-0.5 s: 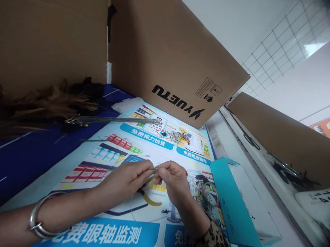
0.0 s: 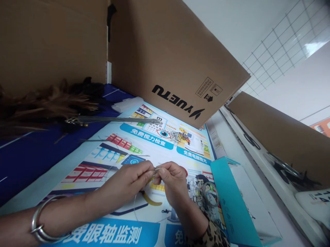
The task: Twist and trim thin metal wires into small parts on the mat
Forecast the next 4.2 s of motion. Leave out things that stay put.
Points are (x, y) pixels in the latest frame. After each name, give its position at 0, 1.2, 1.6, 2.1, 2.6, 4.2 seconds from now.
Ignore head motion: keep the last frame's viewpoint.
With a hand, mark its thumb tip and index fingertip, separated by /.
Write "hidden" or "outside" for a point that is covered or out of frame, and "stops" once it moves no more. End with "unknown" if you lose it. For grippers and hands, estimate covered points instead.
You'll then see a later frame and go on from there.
thin metal wire loop: (136, 198) (135, 188) (120, 187) (145, 156) (145, 156) (147, 157)
left hand: (154, 170)/(147, 182) (148, 164)/(145, 172) (143, 155)/(142, 160) (140, 149)/(140, 154) (141, 149)/(140, 153) (149, 166)/(145, 171)
right hand: (160, 169)/(158, 170) (161, 162)/(154, 166) (153, 170)/(150, 167) (151, 175)/(148, 169) (149, 174)/(146, 174) (159, 171)/(158, 170)

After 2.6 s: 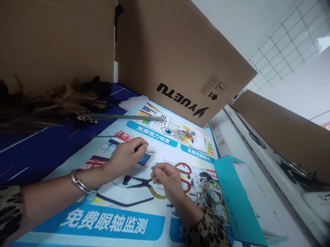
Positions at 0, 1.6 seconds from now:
left hand: (147, 145)/(145, 150) (154, 162)/(150, 166)
right hand: (155, 169)/(152, 169) (164, 167)/(163, 166)

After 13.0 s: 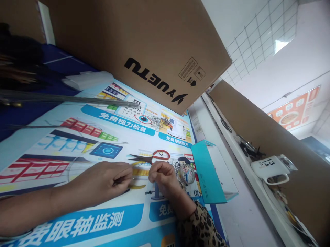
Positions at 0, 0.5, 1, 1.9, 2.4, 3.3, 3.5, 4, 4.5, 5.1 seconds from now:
left hand: (126, 178)/(121, 184) (128, 180)/(124, 186) (131, 177)/(124, 185) (135, 164)/(130, 176) (136, 167)/(129, 178) (137, 173)/(128, 182) (136, 177)/(123, 183) (134, 181)/(123, 186) stops
right hand: (150, 175)/(153, 176) (149, 180)/(151, 182) (151, 174)/(144, 178) (186, 167)/(185, 170) (185, 168)/(185, 169) (171, 168)/(173, 172) (161, 171)/(162, 176) (155, 174)/(156, 179) stops

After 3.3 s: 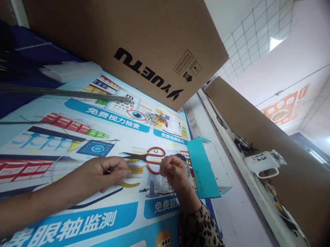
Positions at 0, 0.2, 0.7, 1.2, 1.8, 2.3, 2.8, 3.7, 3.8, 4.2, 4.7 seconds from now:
left hand: (130, 171)/(121, 180) (130, 175)/(115, 182) (127, 180)/(116, 184) (125, 182)/(114, 186) (125, 181)/(114, 185) (122, 182)/(112, 186) stops
right hand: (166, 165)/(168, 169) (156, 168)/(157, 173) (150, 172)/(151, 177) stops

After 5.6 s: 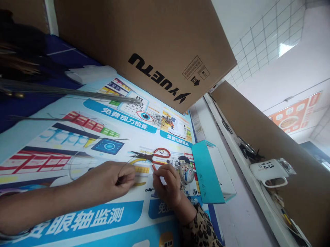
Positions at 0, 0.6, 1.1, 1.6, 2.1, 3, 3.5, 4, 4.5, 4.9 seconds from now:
left hand: (128, 180)/(121, 185) (134, 179)/(126, 185) (137, 181)/(130, 186) (135, 183)/(129, 191) (138, 179)/(134, 185) (139, 178)/(134, 183) (139, 180)/(133, 185) (136, 182)/(130, 186) (133, 182)/(127, 186) (131, 183)/(126, 186)
right hand: (157, 175)/(154, 177) (150, 181)/(154, 181) (151, 181)/(150, 185) (149, 183)/(150, 185) (188, 170)/(187, 174) (190, 169)/(188, 172) (160, 173)/(159, 179) (156, 177)/(156, 182) (154, 177)/(154, 183) (153, 178)/(153, 182)

